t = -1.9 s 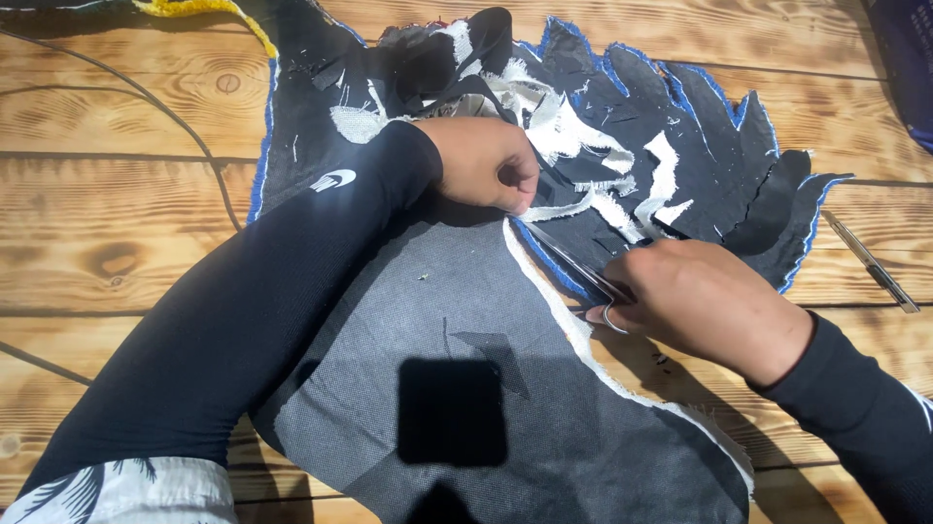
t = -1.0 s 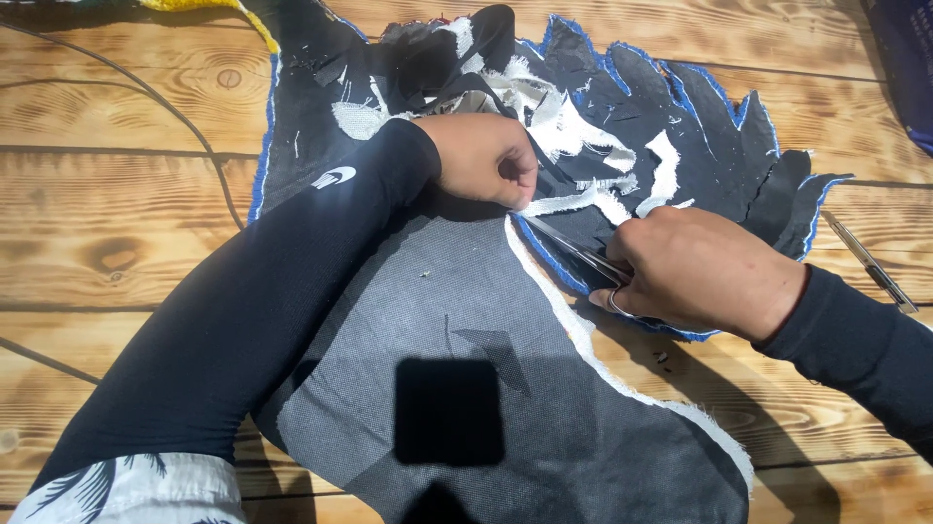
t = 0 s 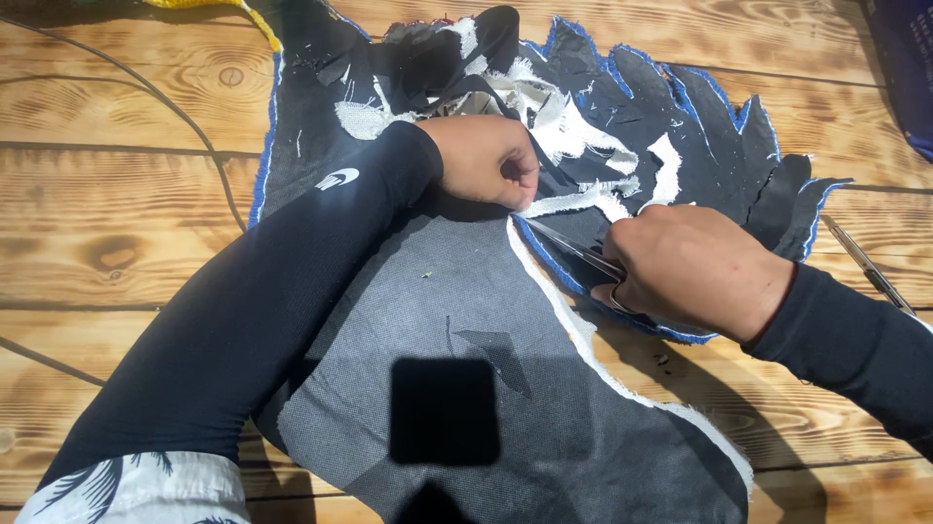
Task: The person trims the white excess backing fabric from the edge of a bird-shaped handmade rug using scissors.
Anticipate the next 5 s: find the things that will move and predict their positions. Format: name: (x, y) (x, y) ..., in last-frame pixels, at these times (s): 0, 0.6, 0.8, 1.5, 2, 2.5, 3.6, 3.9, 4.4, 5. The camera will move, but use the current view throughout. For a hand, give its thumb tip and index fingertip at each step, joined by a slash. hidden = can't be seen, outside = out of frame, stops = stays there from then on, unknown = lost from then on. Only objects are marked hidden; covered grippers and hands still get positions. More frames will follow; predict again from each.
steel scissors: (588, 258) (590, 257) (590, 255) (589, 249) (584, 247) (580, 246) (576, 246) (576, 244) (568, 236) (557, 229)
black and white fabric strip: (561, 202) (560, 198) (559, 195) (558, 193) (558, 190) (556, 191) (541, 194) (538, 194) (528, 195) (487, 179)
left hand: (521, 205)/(517, 206) (522, 201)/(519, 201) (521, 199)/(519, 199) (521, 199)/(517, 197) (517, 196)/(513, 194) (519, 196)/(515, 195) (508, 198)/(506, 193) (508, 199)/(506, 189) (504, 199)/(495, 191) (489, 212)/(462, 205)
right hand: (601, 301)/(624, 270) (590, 304)/(633, 274) (592, 298)/(626, 268) (597, 294)/(630, 260) (604, 282)/(626, 253) (595, 288)/(624, 252) (601, 292)/(627, 265) (604, 290)/(628, 264) (609, 264)/(626, 256) (604, 246)/(613, 233)

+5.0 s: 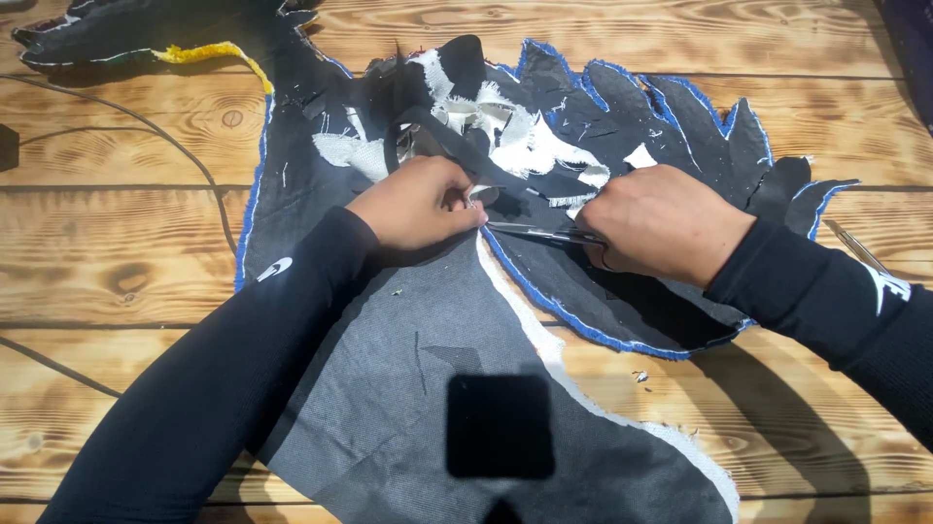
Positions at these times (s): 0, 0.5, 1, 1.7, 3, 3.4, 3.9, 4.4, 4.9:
steel scissors: (554, 234) (537, 223) (533, 212) (535, 210) (537, 211) (538, 211) (537, 213) (539, 213) (589, 186)
black and white fabric strip: (481, 186) (462, 182) (455, 178) (452, 181) (450, 180) (450, 179) (450, 183) (451, 181) (445, 187)
left hand: (483, 220)/(459, 213) (465, 219)/(446, 217) (463, 216)/(451, 210) (464, 218)/(462, 212) (462, 218)/(456, 216) (464, 218)/(453, 215) (464, 219)/(455, 213) (465, 219)/(453, 215) (457, 215)/(439, 213)
right hand: (602, 250)/(612, 236) (579, 228)/(586, 214) (582, 214)/(585, 198) (586, 212)/(584, 200) (587, 216)/(584, 207) (580, 215)/(578, 202) (588, 221)/(581, 216) (585, 218)/(579, 208) (602, 242)/(618, 221)

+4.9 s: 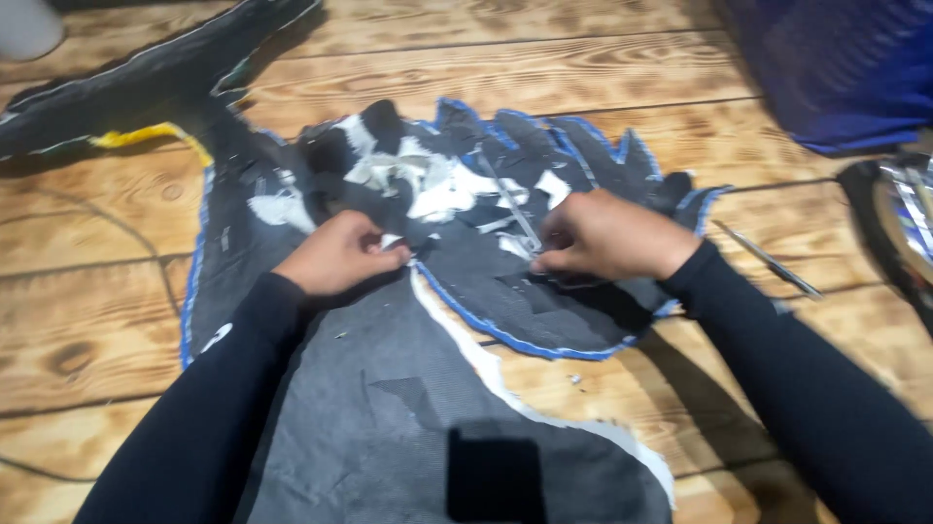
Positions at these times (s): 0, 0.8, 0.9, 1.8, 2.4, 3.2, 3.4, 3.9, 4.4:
steel scissors: (519, 218) (539, 242) (539, 242) (539, 242) (539, 242) (539, 242) (539, 242) (539, 242) (544, 257)
slim metal craft knife: (770, 262) (734, 205) (657, 210) (439, 286) (440, 287) (453, 290) (495, 275) (608, 221) (667, 226)
black and white fabric strip: (391, 233) (393, 222) (393, 217) (400, 219) (406, 221) (412, 175) (448, 142) (461, 151) (385, 201)
left hand: (404, 258)/(389, 257) (416, 254)/(398, 255) (416, 251)/(395, 254) (416, 253)/(405, 250) (422, 254)/(409, 250) (426, 201)/(416, 211) (459, 165)/(446, 169) (480, 163)/(471, 139) (524, 257)/(540, 238)
right hand: (536, 268)/(550, 247) (730, 239)/(722, 238) (650, 251)/(638, 244) (463, 319)/(451, 277) (462, 315)/(454, 274) (483, 328)/(471, 286) (515, 304)/(500, 277) (624, 241)/(608, 234) (665, 247)/(645, 211)

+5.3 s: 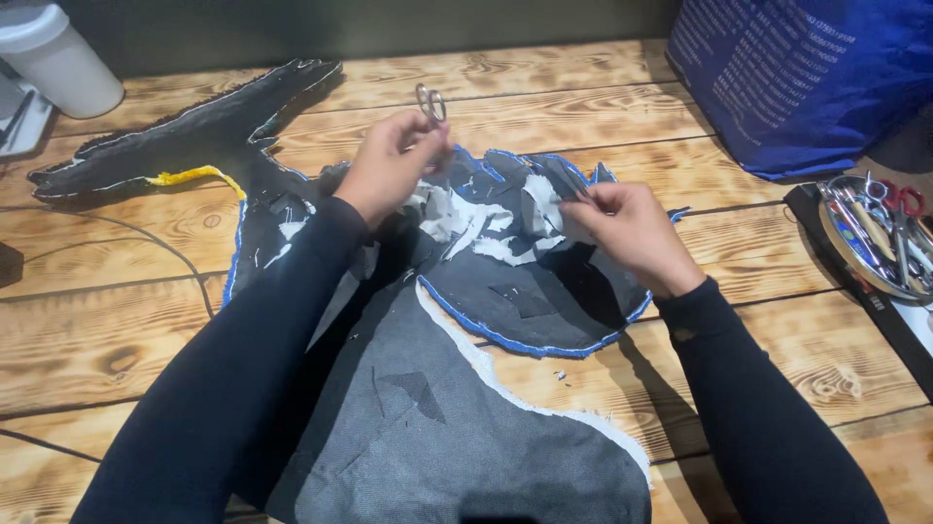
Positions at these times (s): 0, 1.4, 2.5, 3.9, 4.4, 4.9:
steel scissors: (433, 124) (411, 204) (464, 232) (396, 227) (545, 273) (613, 266)
slim metal craft knife: (580, 191) (480, 183) (583, 206) hidden (368, 246) (363, 238)
pile of black and white fabric scraps: (474, 221) (458, 211) (525, 222) stops
left hand: (443, 133)/(447, 135) (436, 228)/(421, 175) (483, 268)/(465, 231) (395, 237)/(397, 231) (533, 294)/(536, 282) (415, 265)/(381, 249)
right hand: (565, 209)/(569, 224) (471, 204)/(460, 188) (584, 228)/(591, 217) (418, 269)/(419, 251) (569, 332)/(560, 340) (591, 310)/(582, 311)

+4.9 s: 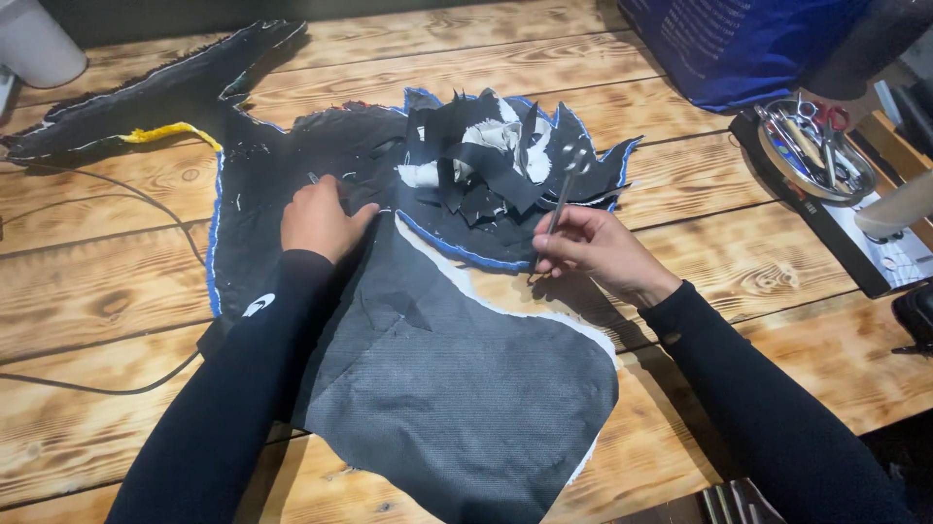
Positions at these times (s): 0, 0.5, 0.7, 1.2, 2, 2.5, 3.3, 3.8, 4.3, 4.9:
bird-shaped rug with black backing: (372, 247) (372, 247) (372, 247) (348, 252) (354, 258) (352, 256) (352, 256) (355, 260) (338, 242) (345, 234)
steel scissors: (561, 196) (624, 235) (639, 239) (667, 276) (615, 304) (575, 297) (578, 308) (578, 258) (403, 159) (473, 189)
slim metal craft knife: (313, 179) (374, 219) (345, 217) stops
left hand: (373, 209)/(338, 196) (370, 229)/(345, 212) (529, 314)/(521, 285) (570, 348)/(568, 333) (510, 378)/(510, 367) (526, 321)/(530, 277) (496, 363)/(485, 319) (541, 355)/(482, 287) (435, 369)/(389, 278) (358, 387)/(359, 324)
right hand: (541, 239)/(534, 242) (652, 213)/(625, 223) (680, 222)/(644, 230) (674, 286)/(660, 284) (612, 332)/(598, 327) (566, 341)/(559, 327) (579, 361)/(571, 342) (562, 318)/(562, 295) (365, 231)/(378, 206) (468, 223)/(473, 241)

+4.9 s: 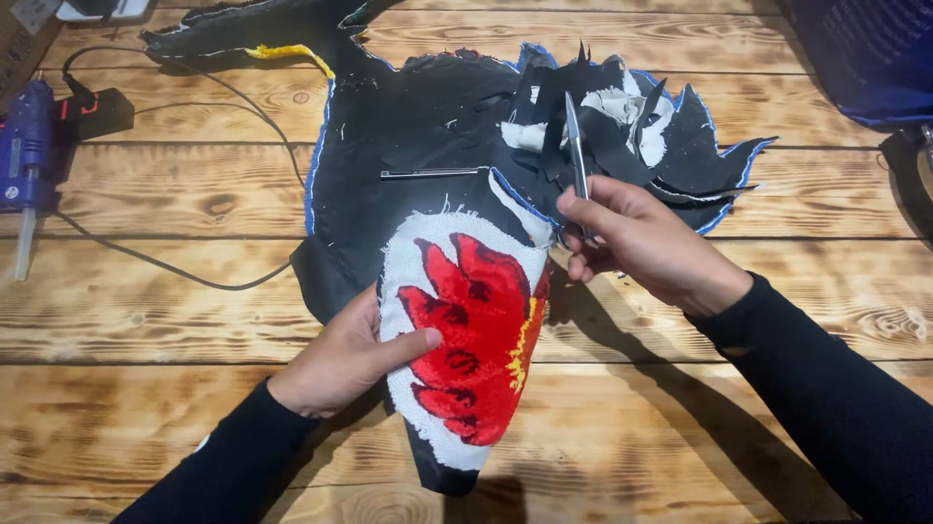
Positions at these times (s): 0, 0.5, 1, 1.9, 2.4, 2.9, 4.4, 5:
bird-shaped rug with black backing: (430, 196) (439, 181) (439, 175) (432, 186) (444, 210) (458, 213) (442, 217) (437, 219)
steel scissors: (577, 167) (555, 177) (559, 178) (578, 198) (564, 229) (582, 239) (638, 289) (629, 283)
left hand: (433, 337)/(439, 281) (327, 254)/(348, 205) (332, 248)/(356, 200) (291, 245)/(312, 209) (567, 368)/(574, 288) (559, 301)/(543, 278) (560, 318)/(569, 310) (554, 322)/(562, 310)
right hand: (565, 201)/(565, 220) (552, 210)/(546, 228) (556, 210)/(545, 225) (577, 231)/(564, 244) (559, 256)/(555, 282) (583, 274)/(569, 280) (682, 325)/(701, 289) (680, 302)/(674, 276)

